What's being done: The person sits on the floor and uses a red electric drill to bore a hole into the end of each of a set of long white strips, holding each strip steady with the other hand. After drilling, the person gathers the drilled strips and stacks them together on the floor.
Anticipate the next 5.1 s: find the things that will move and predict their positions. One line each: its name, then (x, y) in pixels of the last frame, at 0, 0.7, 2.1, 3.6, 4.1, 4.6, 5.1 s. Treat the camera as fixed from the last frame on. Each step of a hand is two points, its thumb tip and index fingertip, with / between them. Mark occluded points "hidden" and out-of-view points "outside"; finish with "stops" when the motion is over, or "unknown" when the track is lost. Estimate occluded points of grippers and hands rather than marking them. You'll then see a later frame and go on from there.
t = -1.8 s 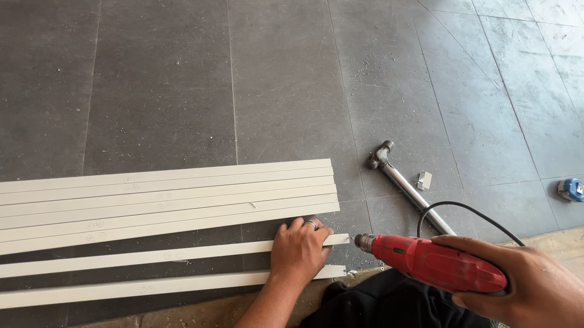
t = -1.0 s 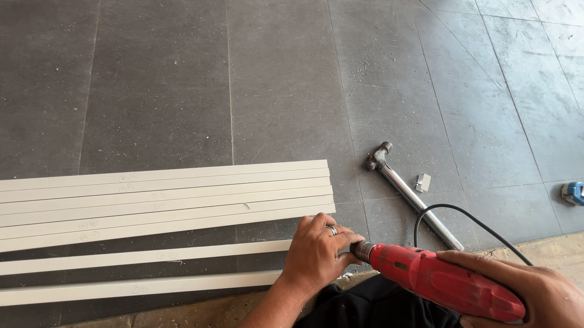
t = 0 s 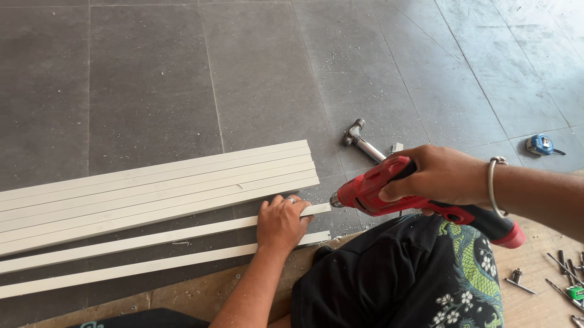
red electric drill: (394, 189) (392, 189) (391, 191) (394, 202) (394, 207) (396, 213) (401, 216)
long white strip: (169, 237) (163, 237) (167, 239) (176, 252) (175, 254) stops
left hand: (310, 218)/(308, 207) (311, 217)/(308, 207) (314, 219)/(312, 208) (315, 219)/(317, 220) stops
right hand: (381, 198)/(384, 185) (377, 197)/(385, 183) (397, 214)/(377, 179) (418, 226)/(390, 190) (420, 229)/(385, 189) (425, 238)/(388, 198) (431, 239)/(393, 197)

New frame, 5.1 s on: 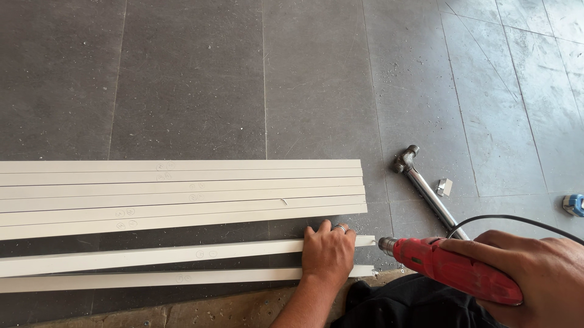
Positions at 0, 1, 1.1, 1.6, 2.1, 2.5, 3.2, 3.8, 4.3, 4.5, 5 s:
red electric drill: (451, 267) (450, 267) (451, 268) (453, 266) (445, 257) (441, 257) (443, 261) (466, 267) (458, 258) (459, 257) (452, 251)
long white strip: (187, 278) (187, 278) (187, 278) (187, 278) (187, 278) (187, 278) (187, 278) (187, 278) (176, 262) (164, 262) (152, 287)
long white strip: (187, 253) (186, 255) (187, 255) (188, 255) (184, 254) (187, 252) (195, 254) (239, 261) (198, 268) (178, 265) (156, 285)
left hand: (343, 244)/(342, 244) (345, 246)/(345, 244) (344, 247)/(345, 245) (348, 240)/(346, 239) (350, 244)/(348, 241) (348, 240)/(346, 241) (337, 241)/(341, 238) (358, 253)/(340, 222) (243, 255)/(246, 225) (197, 244)/(197, 228) (182, 263)/(184, 236)
right hand: (486, 304)/(443, 243) (483, 298)/(442, 241) (485, 298)/(440, 242) (495, 290)/(442, 240) (497, 296)/(432, 242) (497, 291)/(430, 241) (512, 305)/(421, 256) (484, 283)/(499, 261) (448, 287)/(473, 257) (448, 282)/(473, 257) (443, 277)/(465, 250)

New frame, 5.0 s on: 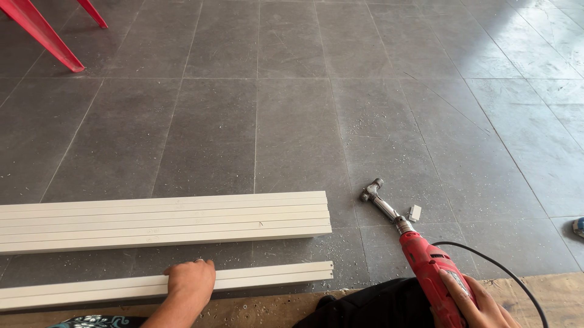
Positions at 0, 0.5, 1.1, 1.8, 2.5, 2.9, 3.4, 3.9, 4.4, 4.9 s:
red electric drill: (436, 275) (435, 276) (438, 280) (400, 269) (410, 270) (406, 266) (389, 228) (390, 257) (396, 256) (398, 260)
long white strip: (164, 290) (186, 296) stops
long white strip: (164, 280) (187, 286) stops
long white strip: (166, 239) (166, 238) (184, 244) (199, 247) (197, 248) (198, 247) (196, 248) (189, 248) stops
left hand: (195, 288)/(200, 267) (243, 254)/(233, 233) (239, 254)/(232, 237) (303, 267)/(300, 254) (305, 268)/(303, 255) (305, 266)/(303, 255) (304, 260)/(303, 251) (308, 262)/(308, 253) (311, 266)/(310, 260) (311, 265)/(311, 262)
right hand: (434, 305)/(446, 272) (445, 311)/(441, 273) (447, 315)/(444, 277) (419, 303)/(409, 258) (424, 303)/(418, 256) (415, 295)/(418, 252) (358, 217)/(377, 225) (406, 287)/(391, 248) (419, 279)/(389, 241) (424, 288)/(391, 244)

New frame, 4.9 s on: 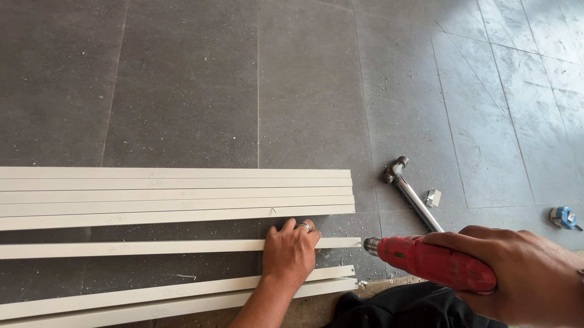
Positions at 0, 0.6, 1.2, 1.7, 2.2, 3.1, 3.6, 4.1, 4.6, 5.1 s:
red electric drill: (433, 261) (435, 258) (434, 261) (436, 260) (436, 263) (436, 264) (430, 259) (441, 248) (464, 282) (420, 275)
long white strip: (181, 247) (175, 248) (175, 248) (175, 249) (175, 249) (175, 244) (176, 243) (174, 245) (182, 244) (166, 265)
left hand: (314, 246)/(313, 242) (313, 245)/(315, 244) (311, 244)/(312, 244) (309, 244)/(312, 245) (311, 245)/(313, 245) (314, 245)/(315, 245) (313, 242)/(314, 242) (312, 240)/(312, 238) (320, 248)/(313, 229) (246, 289)/(249, 251)
right hand: (466, 299)/(423, 241) (471, 289)/(425, 238) (469, 290)/(424, 239) (470, 292)/(426, 238) (472, 292)/(424, 238) (476, 293)/(427, 240) (479, 283)/(424, 239) (484, 280)/(428, 226) (480, 310)/(475, 255) (438, 290)/(441, 279)

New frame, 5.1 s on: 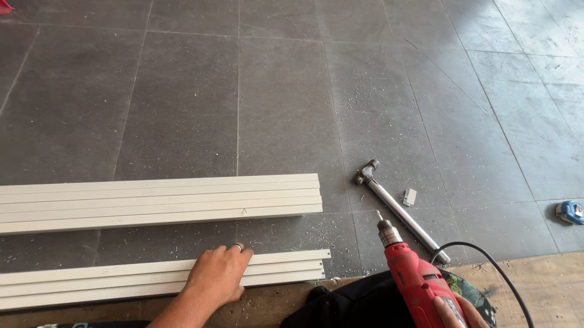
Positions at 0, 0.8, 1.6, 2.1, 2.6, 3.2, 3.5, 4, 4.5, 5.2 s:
red electric drill: (420, 282) (408, 286) (390, 277) (375, 264) (378, 253) (423, 265) (391, 266) (361, 252) (380, 251) (450, 272)
left hand: (235, 291)/(240, 257) (316, 243)/(313, 250) (286, 243)/(277, 255) (290, 243)/(282, 253) (292, 242)/(283, 251) (288, 242)/(280, 251) (288, 243)/(279, 253) (288, 243)/(280, 252) (288, 243)/(279, 252) (321, 257)/(316, 254)
right hand: (438, 297)/(443, 286) (413, 326)/(426, 297) (406, 316)/(400, 263) (402, 294)/(371, 248) (399, 278)/(382, 236) (441, 297)/(426, 245) (408, 296)/(396, 248) (377, 279)/(359, 240) (396, 277)/(387, 235) (442, 308)/(472, 276)

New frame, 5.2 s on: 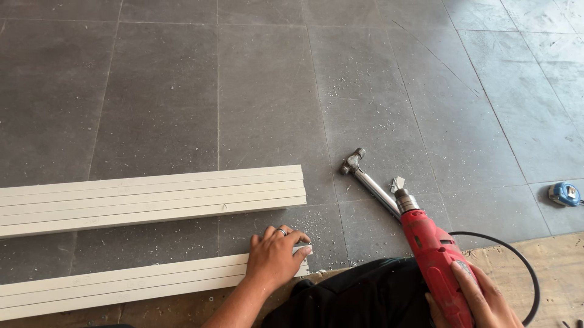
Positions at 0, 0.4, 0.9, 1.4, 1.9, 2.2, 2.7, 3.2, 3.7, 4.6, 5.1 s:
red electric drill: (438, 260) (430, 261) (427, 260) (429, 259) (408, 253) (388, 244) (378, 241) (379, 240) (345, 203) (363, 236) (382, 242)
long white strip: (153, 215) (153, 215) (142, 217) (144, 241) (152, 240) (149, 240) (150, 239) (152, 240) (151, 231) (158, 246) (163, 251)
left hand: (309, 249)/(305, 246) (299, 231)/(292, 242) (226, 218)/(214, 202) (216, 249)/(206, 230) (273, 242)/(271, 230) (277, 240)/(275, 229) (281, 238)/(279, 226) (282, 238)/(280, 227) (278, 233)/(275, 222) (287, 237)/(284, 235) (288, 240)/(288, 234)
right hand: (430, 297)/(459, 263) (422, 294)/(446, 262) (424, 289)/(445, 259) (424, 291)/(448, 263) (423, 290)/(427, 242) (396, 271)/(392, 223) (389, 268)/(391, 227) (387, 263)/(392, 225) (307, 190)/(326, 189) (389, 263)/(364, 217) (413, 269)/(375, 220)

